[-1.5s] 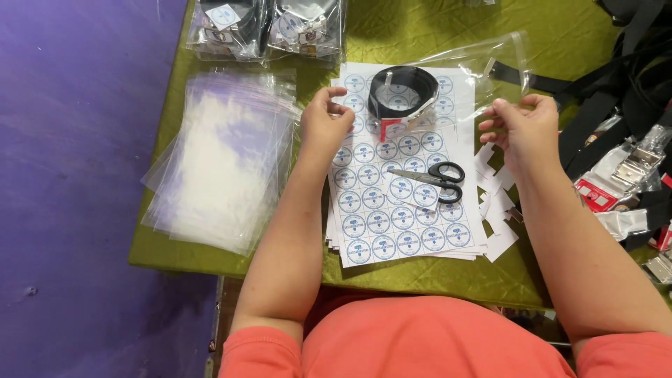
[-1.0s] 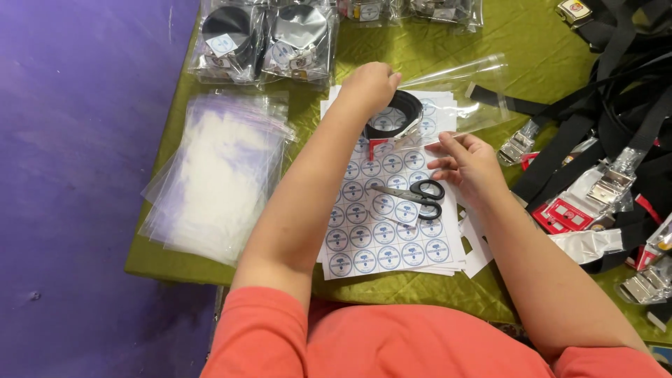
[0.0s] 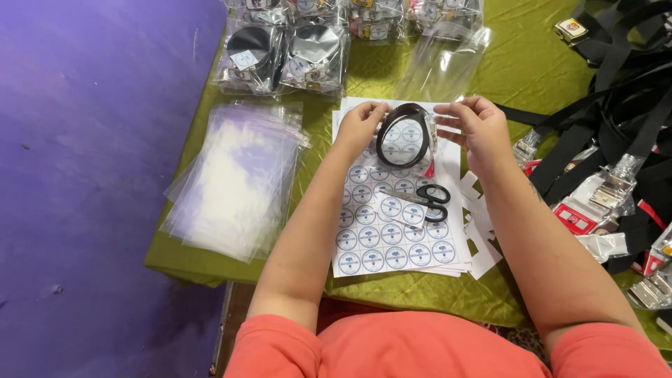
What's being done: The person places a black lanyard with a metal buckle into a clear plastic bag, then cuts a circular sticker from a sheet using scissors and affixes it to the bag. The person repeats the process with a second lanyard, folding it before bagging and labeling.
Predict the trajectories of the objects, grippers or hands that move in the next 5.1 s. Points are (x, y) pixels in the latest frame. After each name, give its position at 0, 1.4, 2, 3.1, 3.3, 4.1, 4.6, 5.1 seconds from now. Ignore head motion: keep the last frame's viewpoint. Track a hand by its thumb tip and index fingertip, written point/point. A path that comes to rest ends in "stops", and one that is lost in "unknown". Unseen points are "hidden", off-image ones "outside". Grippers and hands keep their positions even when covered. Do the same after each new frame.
clear bag with coiled black lanyard: (410, 128) (403, 121) (405, 123) (395, 133) (393, 137) (403, 114) (400, 118) (401, 130)
left hand: (389, 105)/(391, 108) (361, 98)/(366, 104) (361, 100)/(362, 110) (355, 110)/(351, 125) (358, 109)/(354, 124) (371, 101)/(363, 101) (372, 103)/(356, 116) (385, 106)/(394, 115)
right hand: (450, 105)/(454, 107) (457, 93)/(458, 101) (464, 90)/(463, 100) (451, 114)/(442, 100) (454, 129)/(435, 123) (433, 108)/(431, 110) (418, 120)/(418, 117) (423, 113)/(417, 106)

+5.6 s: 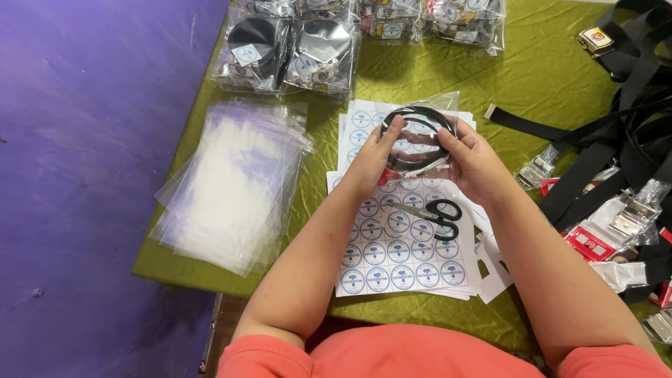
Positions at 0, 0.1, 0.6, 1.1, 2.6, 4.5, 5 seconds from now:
clear bag with coiled black lanyard: (417, 142) (417, 142) (417, 133) outside (531, 20) (539, 42) (539, 42)
left hand: (401, 119)/(406, 131) (404, 117)/(408, 130) (390, 115)/(394, 120) (382, 113)/(387, 116) (387, 114)/(389, 113) (402, 127)/(399, 117) (407, 134)/(404, 123)
right hand: (439, 130)/(430, 119) (437, 127)/(429, 121) (440, 129)/(436, 128) outside (553, 5)/outside (666, 128)/(665, 111) (597, 156)/(595, 147)

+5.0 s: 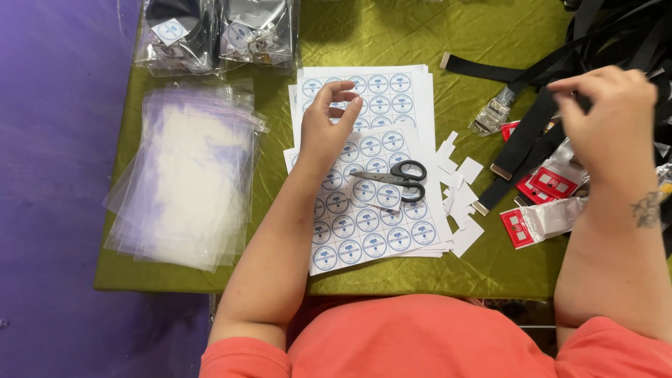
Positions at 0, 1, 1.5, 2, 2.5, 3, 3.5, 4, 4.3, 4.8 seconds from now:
black lanyard with metal crest buckle: hidden (453, 111) (447, 95) (467, 95) (434, 132) (415, 74) (392, 125) (314, 91) (261, 162) (219, 156)
left hand: (358, 101)/(354, 89) (398, 116)/(403, 110) (338, 94)/(345, 84) (319, 101)/(317, 88) (422, 143)/(414, 134) (270, 108)/(230, 81) (431, 145)/(417, 110) (291, 87)/(293, 91) (426, 148)/(416, 110) (400, 125)/(406, 122)
right hand: (555, 96)/(553, 87) (437, 111)/(423, 104) (489, 94)/(472, 72) (513, 98)/(495, 72) (449, 121)/(442, 116) (512, 103)/(499, 88) (444, 118)/(441, 121) (459, 104)/(470, 112) (415, 151)/(439, 134) (443, 118)/(432, 103)

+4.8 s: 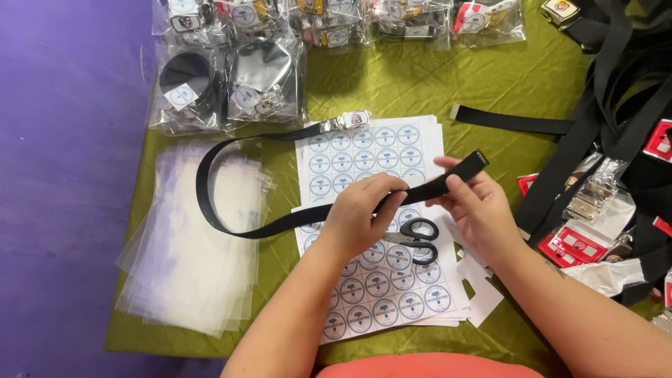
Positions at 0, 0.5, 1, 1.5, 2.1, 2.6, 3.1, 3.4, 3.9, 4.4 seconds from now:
black lanyard with metal crest buckle: (220, 228) (210, 239) (206, 244) (197, 246) (214, 239) (215, 237) (258, 227) (265, 225) (296, 214) (314, 205)
left hand: (404, 192)/(409, 190) (406, 188)/(404, 187) (388, 181)/(387, 183) (425, 209)/(421, 206) (393, 192)/(388, 192) (405, 199)/(399, 193) (391, 191)/(381, 197) (394, 193)/(385, 198) (399, 195)/(387, 200) (394, 190)/(378, 197)
right hand: (449, 181)/(438, 162) (449, 181)/(446, 186) (469, 177)/(450, 190) (436, 207)/(432, 213) (470, 173)/(456, 186) (433, 196)/(433, 165) (486, 167)/(469, 179) (457, 171)/(442, 164) (470, 183)/(465, 194) (455, 168)/(450, 166)

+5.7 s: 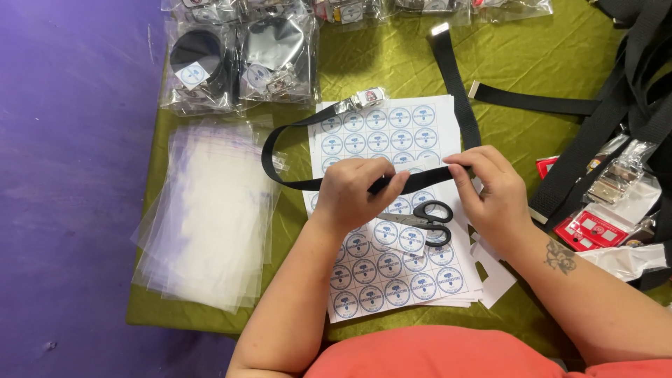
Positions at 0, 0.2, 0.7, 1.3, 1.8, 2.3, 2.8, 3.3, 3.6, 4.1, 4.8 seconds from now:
black lanyard with metal crest buckle: (399, 183) (423, 191) (444, 180) (481, 173) (497, 177) (487, 170) (493, 169) (491, 153) (483, 166) (475, 155) (469, 167)
left hand: (406, 171)/(388, 181) (424, 183)/(408, 192) (385, 163)/(362, 182) (422, 182)/(401, 190) (395, 193)/(384, 192) (401, 184)/(386, 186) (356, 154)/(363, 143) (367, 169)/(371, 171) (356, 176)/(360, 166) (350, 185)/(352, 184) (376, 193)/(380, 189)
right hand: (450, 162)/(445, 162) (435, 184)/(428, 183) (466, 162)/(496, 173) (428, 192)/(428, 195) (478, 171)/(501, 185) (439, 197)/(428, 175) (436, 198)/(434, 190) (461, 193)/(458, 189) (479, 171)/(488, 180) (486, 152)/(489, 149) (440, 203)/(449, 199)

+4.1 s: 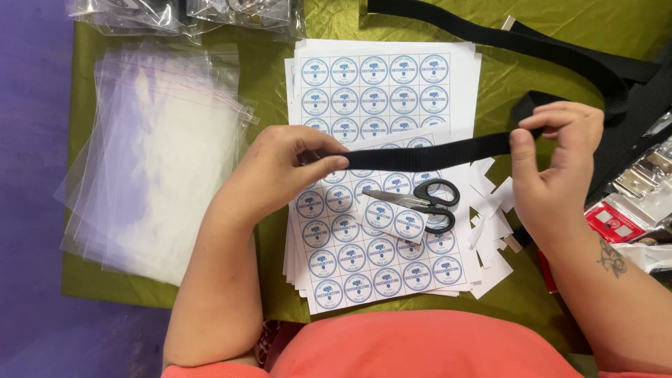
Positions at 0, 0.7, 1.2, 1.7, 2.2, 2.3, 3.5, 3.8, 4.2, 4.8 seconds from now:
black lanyard with metal crest buckle: (514, 136) (503, 151) (500, 147) (489, 147) (489, 148) (489, 147) (489, 148) (489, 147) (487, 150) (495, 165)
left hand: (346, 162)/(347, 160) (378, 173)/(381, 166) (348, 170)/(362, 154) (342, 161)/(369, 154) (339, 156)/(366, 150) (338, 153)/(365, 147) (328, 123)/(346, 128) (327, 121)/(346, 128) (326, 121)/(337, 129) (315, 110)/(324, 111)
right hand: (523, 129)/(526, 126) (458, 193)/(468, 186) (508, 138)/(509, 144) (509, 136)/(510, 143) (508, 137)/(508, 143) (508, 137)/(508, 143) (507, 136)/(505, 143) (507, 136)/(506, 141) (502, 139)/(501, 145) (486, 153)/(492, 157)

